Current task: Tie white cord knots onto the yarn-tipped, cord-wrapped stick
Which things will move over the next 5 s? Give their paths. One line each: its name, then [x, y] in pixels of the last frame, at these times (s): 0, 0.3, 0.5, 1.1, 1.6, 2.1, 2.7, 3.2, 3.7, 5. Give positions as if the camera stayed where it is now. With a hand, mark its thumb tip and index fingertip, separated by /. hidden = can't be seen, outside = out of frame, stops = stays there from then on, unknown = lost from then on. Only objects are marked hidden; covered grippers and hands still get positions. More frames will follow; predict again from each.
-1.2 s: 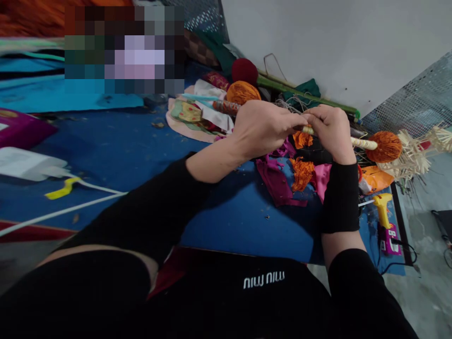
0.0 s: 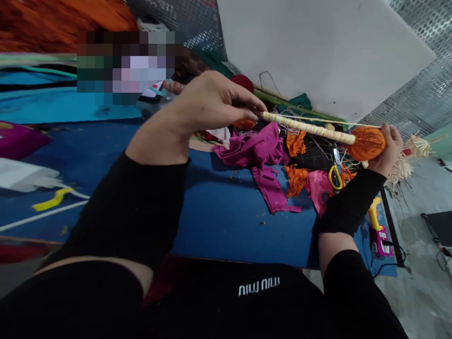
cord-wrapped stick with orange yarn tip: [286, 121] [308, 110] [313, 106] [310, 100] [331, 121] [299, 135] [293, 116] [286, 123] [304, 97] [299, 133]
white cord: [311, 143] [313, 146] [291, 126] [285, 118] [291, 130] [299, 128] [324, 125] [316, 129] [308, 133] [297, 127]
left hand: [254, 115]/[264, 110] [273, 116]/[281, 109] [278, 118]/[287, 110] [277, 115]/[284, 113] [280, 124]/[285, 123] [287, 133]/[296, 130] [267, 113]/[274, 108] [257, 121]/[263, 115] [269, 115]/[276, 107] [283, 133]/[292, 133]

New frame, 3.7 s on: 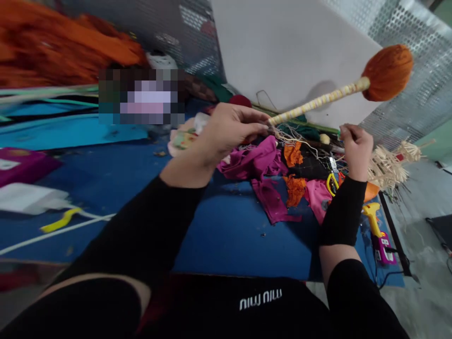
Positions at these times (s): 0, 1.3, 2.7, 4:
cord-wrapped stick with orange yarn tip: [297, 112] [295, 144] [290, 128] [324, 128]
white cord: [304, 143] [292, 139] [315, 136] [289, 139]
left hand: [265, 129]/[272, 122] [280, 145]/[288, 145] [260, 129]/[264, 124] [278, 137]/[283, 134]
right hand: [344, 125]/[341, 126] [294, 129]/[291, 138] [360, 133]/[356, 137] [290, 128]/[290, 133]

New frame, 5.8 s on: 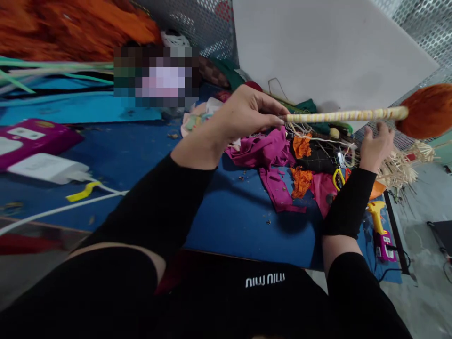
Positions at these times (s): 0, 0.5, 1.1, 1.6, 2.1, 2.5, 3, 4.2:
cord-wrapped stick with orange yarn tip: [318, 118] [314, 92] [314, 116] [304, 137] [304, 139] [297, 118] [306, 110] [335, 123]
white cord: [321, 140] [294, 115] [295, 129] [302, 131] [299, 128] [324, 123] [319, 130] [298, 132]
left hand: [281, 123]/[287, 117] [284, 112]/[290, 107] [286, 124]/[291, 120] [295, 136]/[296, 134] [297, 136]/[299, 138] [271, 113]/[278, 109] [279, 115]/[278, 110] [290, 128]/[293, 128]
right hand: [365, 125]/[362, 125] [296, 118]/[296, 136] [299, 122]/[298, 128] [300, 121]/[302, 132] [301, 127]/[300, 132] [367, 129]/[368, 134] [361, 124]/[362, 131] [303, 121]/[299, 127]

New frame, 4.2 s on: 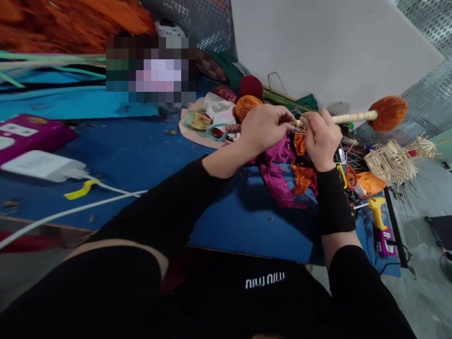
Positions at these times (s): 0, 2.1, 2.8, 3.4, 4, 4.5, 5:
cord-wrapped stick with orange yarn tip: [338, 120] [301, 108] [318, 91] [312, 104] [302, 132] [303, 133] [299, 109]
white cord: [299, 129] hidden [299, 113] [293, 120] [300, 127] [299, 125] [333, 122]
left hand: [291, 125]/[295, 124] [266, 111]/[273, 104] [289, 114]/[295, 110] [285, 121]/[292, 118] [289, 133]/[294, 132] [294, 133]/[300, 131] [271, 104]/[280, 100]

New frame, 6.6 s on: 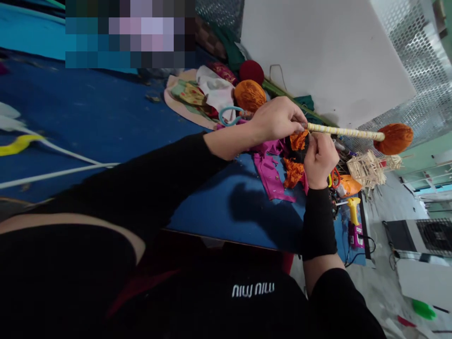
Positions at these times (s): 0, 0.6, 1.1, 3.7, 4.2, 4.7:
cord-wrapped stick with orange yarn tip: [326, 129] [313, 145] [311, 148] [310, 11] [325, 20] [343, 91]
white cord: [311, 135] [315, 139] [313, 138] hidden [317, 96] [299, 152]
left hand: [301, 127]/[308, 126] [304, 138]/[308, 136] [301, 141]/[303, 145] [283, 43]/[292, 32] [290, 55]/[296, 42] [309, 106]/[309, 97]

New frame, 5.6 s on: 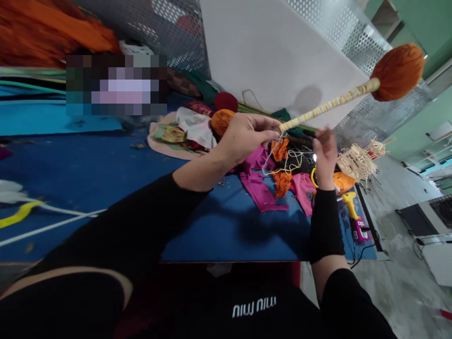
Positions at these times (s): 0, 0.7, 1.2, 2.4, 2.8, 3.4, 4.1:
cord-wrapped stick with orange yarn tip: [307, 116] [299, 120] [294, 154] [279, 131] [291, 138] [301, 129] [293, 155]
white cord: [286, 162] [283, 144] [291, 166] [321, 140] [297, 157] [285, 143] [297, 167]
left hand: [278, 136]/[282, 130] [273, 135]/[279, 131] [284, 155]/[288, 152] [250, 126]/[258, 120] [268, 139]/[272, 134] [276, 139]/[282, 134] [285, 155]/[287, 154]
right hand: [312, 138]/[321, 123] [285, 150]/[280, 156] [296, 144]/[292, 149] [356, 147]/[358, 155] [343, 144]/[344, 146] [288, 146]/[284, 155] [291, 143]/[292, 151]

